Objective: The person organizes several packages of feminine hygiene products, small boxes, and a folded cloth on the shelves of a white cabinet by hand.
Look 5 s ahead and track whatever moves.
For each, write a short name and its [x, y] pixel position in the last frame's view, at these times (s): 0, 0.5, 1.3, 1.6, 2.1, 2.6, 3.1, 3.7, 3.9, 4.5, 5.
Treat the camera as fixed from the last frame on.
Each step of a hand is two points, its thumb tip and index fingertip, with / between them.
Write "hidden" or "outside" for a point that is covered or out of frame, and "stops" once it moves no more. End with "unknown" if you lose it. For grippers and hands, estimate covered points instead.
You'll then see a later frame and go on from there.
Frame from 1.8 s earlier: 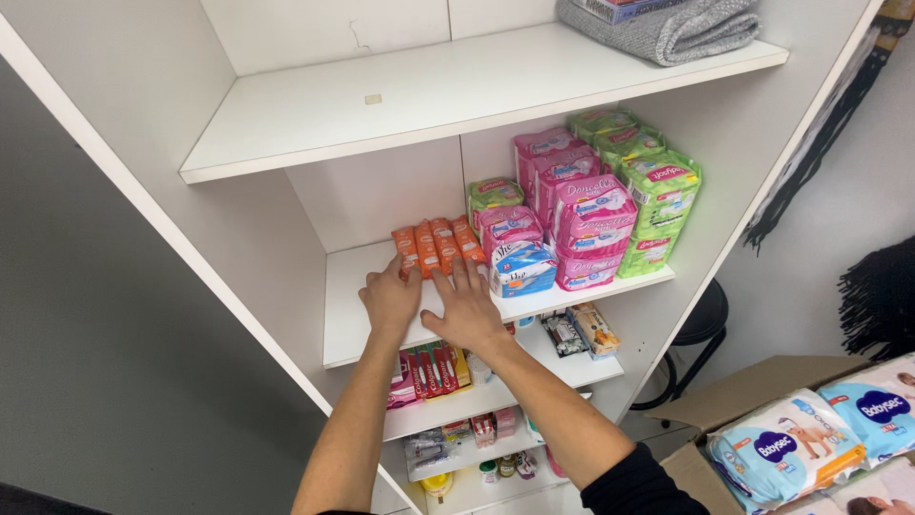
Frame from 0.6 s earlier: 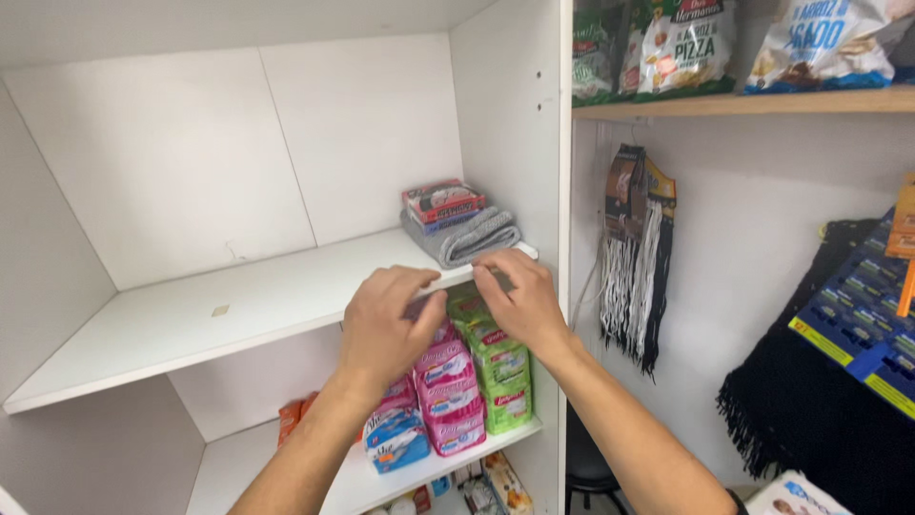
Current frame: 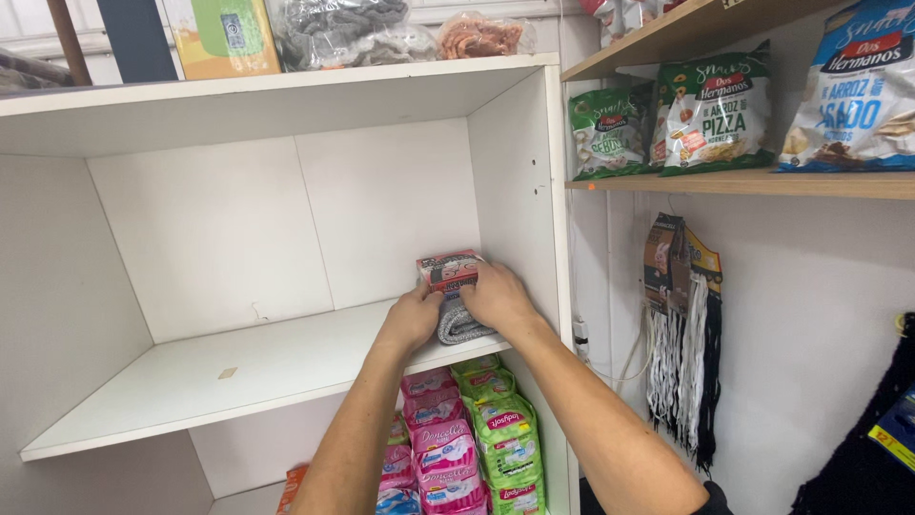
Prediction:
red bicycle patch box: [450, 269] [438, 264] [432, 252] [432, 253] [432, 253] [437, 255] [431, 293] [354, 477] outside outside outside
left hand: [442, 289]/[433, 279] [425, 292]/[411, 281] [413, 293]/[390, 254] [414, 292]/[397, 252] [414, 293]/[396, 252] [410, 300]/[390, 254] [394, 343]/[378, 289] outside/[300, 472] outside outside outside
right hand: [464, 284]/[473, 270] [465, 279]/[466, 266] [456, 271]/[464, 234] [454, 273]/[463, 236] [457, 270]/[465, 234] [463, 278]/[473, 238] [459, 319]/[474, 276] [386, 514]/[409, 455] outside/[379, 499] outside outside

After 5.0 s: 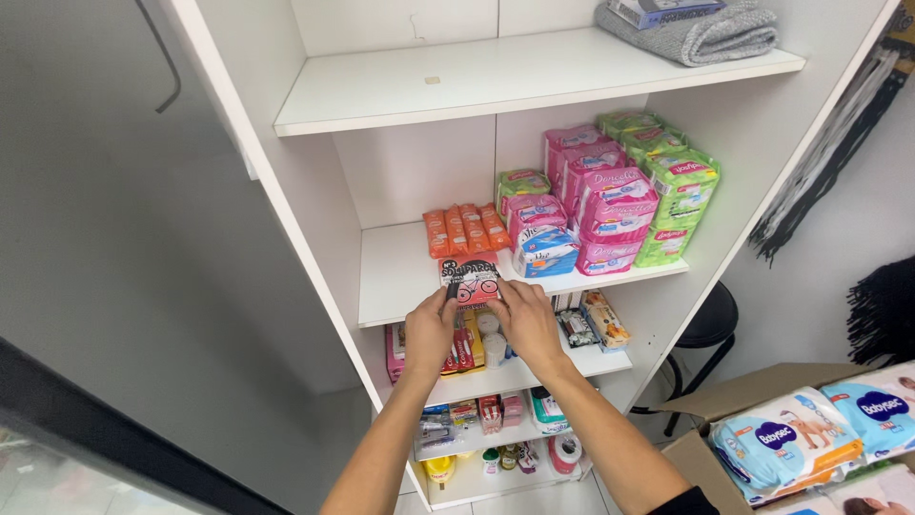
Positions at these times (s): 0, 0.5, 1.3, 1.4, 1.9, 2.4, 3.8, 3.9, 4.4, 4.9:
purple bicycle patch box: [665, 9] hidden hidden hidden hidden hidden [631, 15] outside outside outside
left hand: [456, 298]/[447, 286] [474, 297]/[464, 284] [482, 299]/[463, 279] [481, 298]/[464, 277] [485, 303]/[458, 275] [577, 271]/[571, 258] [621, 18]/[591, 19] [627, 26]/[599, 14] [621, 30]/outside [624, 26]/outside
right hand: [486, 300]/[498, 278] [504, 298]/[503, 291] [498, 305]/[498, 292] [499, 303]/[496, 292] [500, 306]/[504, 288] [596, 264]/[603, 265] [682, 5]/[671, 6] [688, 2]/[676, 0] [707, 9]/outside [706, 6]/outside

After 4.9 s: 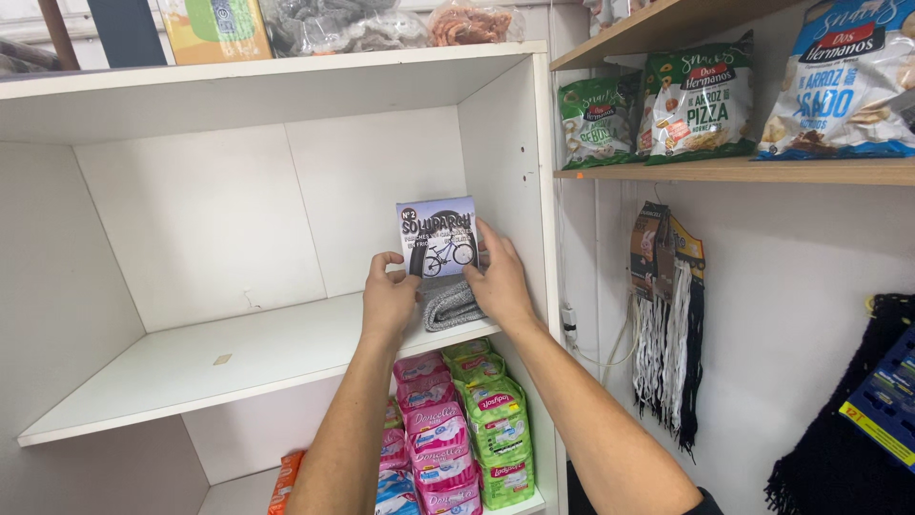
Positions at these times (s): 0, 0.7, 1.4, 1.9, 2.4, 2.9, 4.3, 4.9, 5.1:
purple bicycle patch box: [437, 237] [356, 258] [249, 338] [254, 354] [247, 366] stops
folded gray knitted cloth: [450, 302] [450, 302] [450, 302] [450, 302] [450, 302] [452, 289] [469, 344] [458, 447] [456, 491]
left hand: [415, 284]/[406, 261] [335, 315]/[324, 288] [218, 370]/[216, 355] [228, 371]/[227, 365] [320, 355]/[313, 329] [429, 282]/[425, 277] [435, 289]/[435, 287] [391, 393]/[383, 364] [389, 451]/[381, 419]
right hand: [466, 269]/[478, 218] [396, 294]/[414, 232] [300, 344]/[315, 316] [298, 346]/[316, 333] [424, 296]/[424, 278] [466, 344]/[460, 302] [502, 383]/[531, 359] [553, 473]/[548, 435] [525, 502]/[524, 478]

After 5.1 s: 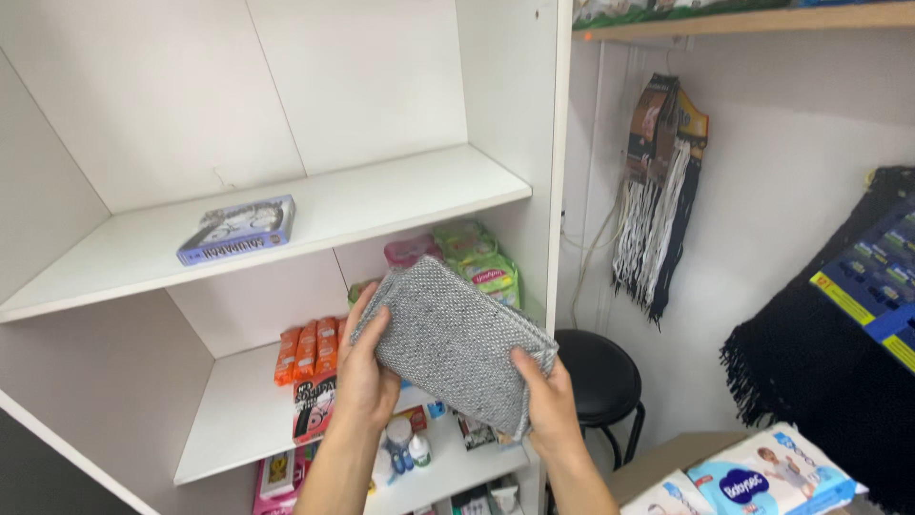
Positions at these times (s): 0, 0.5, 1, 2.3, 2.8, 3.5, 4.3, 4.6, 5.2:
folded gray knitted cloth: [453, 345] [439, 457] [337, 508] [239, 399] [239, 391] [241, 383] [246, 380] [242, 402] [242, 402]
left hand: [388, 312]/[377, 286] [376, 445]/[361, 412] [278, 492]/[257, 447] [252, 408]/[255, 396] [244, 402]/[254, 408] [258, 399]/[256, 393] [258, 397]/[259, 390] [305, 434]/[296, 418] [315, 442]/[306, 427]
right hand: [516, 353]/[515, 335] [503, 397]/[493, 403] [381, 496]/[394, 445] [255, 444]/[256, 408] [258, 431]/[259, 405] [262, 431]/[262, 391] [285, 446]/[284, 430] [373, 409]/[387, 403] [358, 434]/[379, 412]

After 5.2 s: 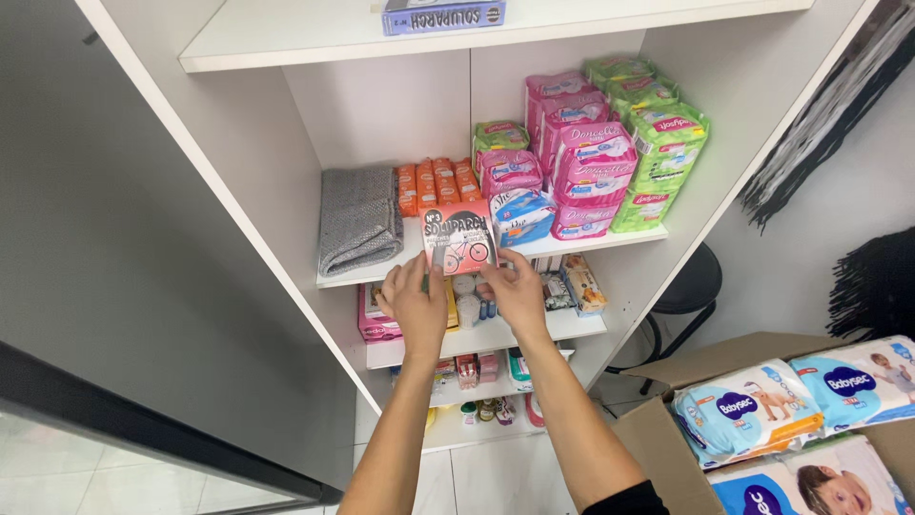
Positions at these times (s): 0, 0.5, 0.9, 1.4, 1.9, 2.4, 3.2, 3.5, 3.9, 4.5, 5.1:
red bicycle patch box: [459, 237] [465, 235] [430, 223] [364, 198] [345, 189] [350, 188] [352, 192] stops
purple bicycle patch box: [443, 13] [443, 13] [443, 13] [443, 13] [443, 13] [443, 13] [443, 13] [443, 13] [443, 13] [446, 5] outside
left hand: [437, 269]/[425, 255] [436, 271]/[423, 250] [405, 260]/[393, 246] [380, 265]/[350, 240] [382, 284]/[361, 256] [386, 283]/[362, 256] [392, 283]/[366, 256] [392, 288]/[362, 255] [402, 257]/[379, 227] [450, 10]/[387, 15] [438, 4]/outside
right hand: [480, 268]/[494, 254] [487, 266]/[499, 246] [453, 263]/[474, 225] [381, 217]/[384, 195] [364, 210]/[366, 193] [367, 210]/[368, 199] [371, 210]/[370, 199] [390, 222]/[394, 207] [456, 165]/[456, 155] outside [486, 3]/[497, 1]

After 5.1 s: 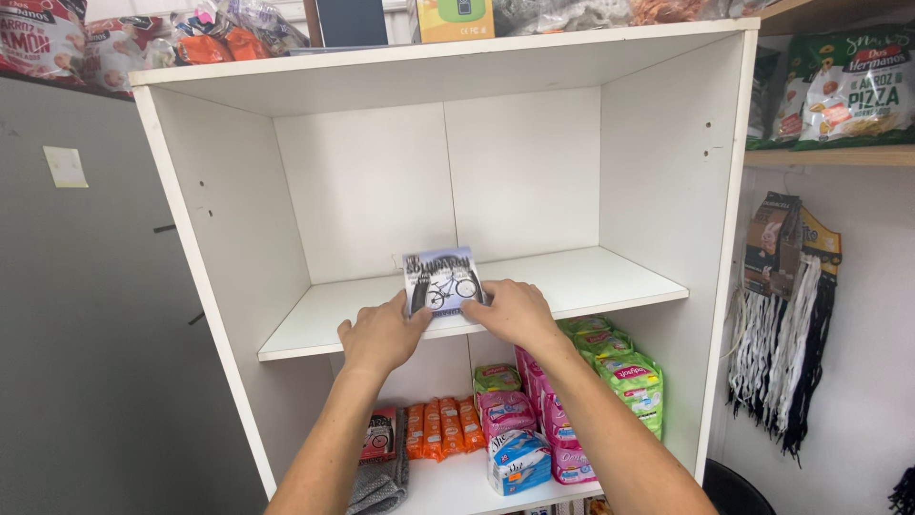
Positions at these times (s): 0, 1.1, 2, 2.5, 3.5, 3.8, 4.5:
purple bicycle patch box: [442, 282] [442, 270] [385, 460] [385, 435] [379, 422] [377, 421] [371, 419]
left hand: [429, 308]/[403, 296] [419, 312]/[397, 284] [355, 511]/[340, 479] outside/[365, 493] outside/[379, 496] outside/[378, 496] outside/[378, 499]
right hand: [461, 305]/[473, 298] [470, 304]/[481, 275] outside/[421, 444] [393, 464]/[397, 437] [385, 448]/[390, 423] [385, 448]/[388, 422] [378, 447]/[383, 423]

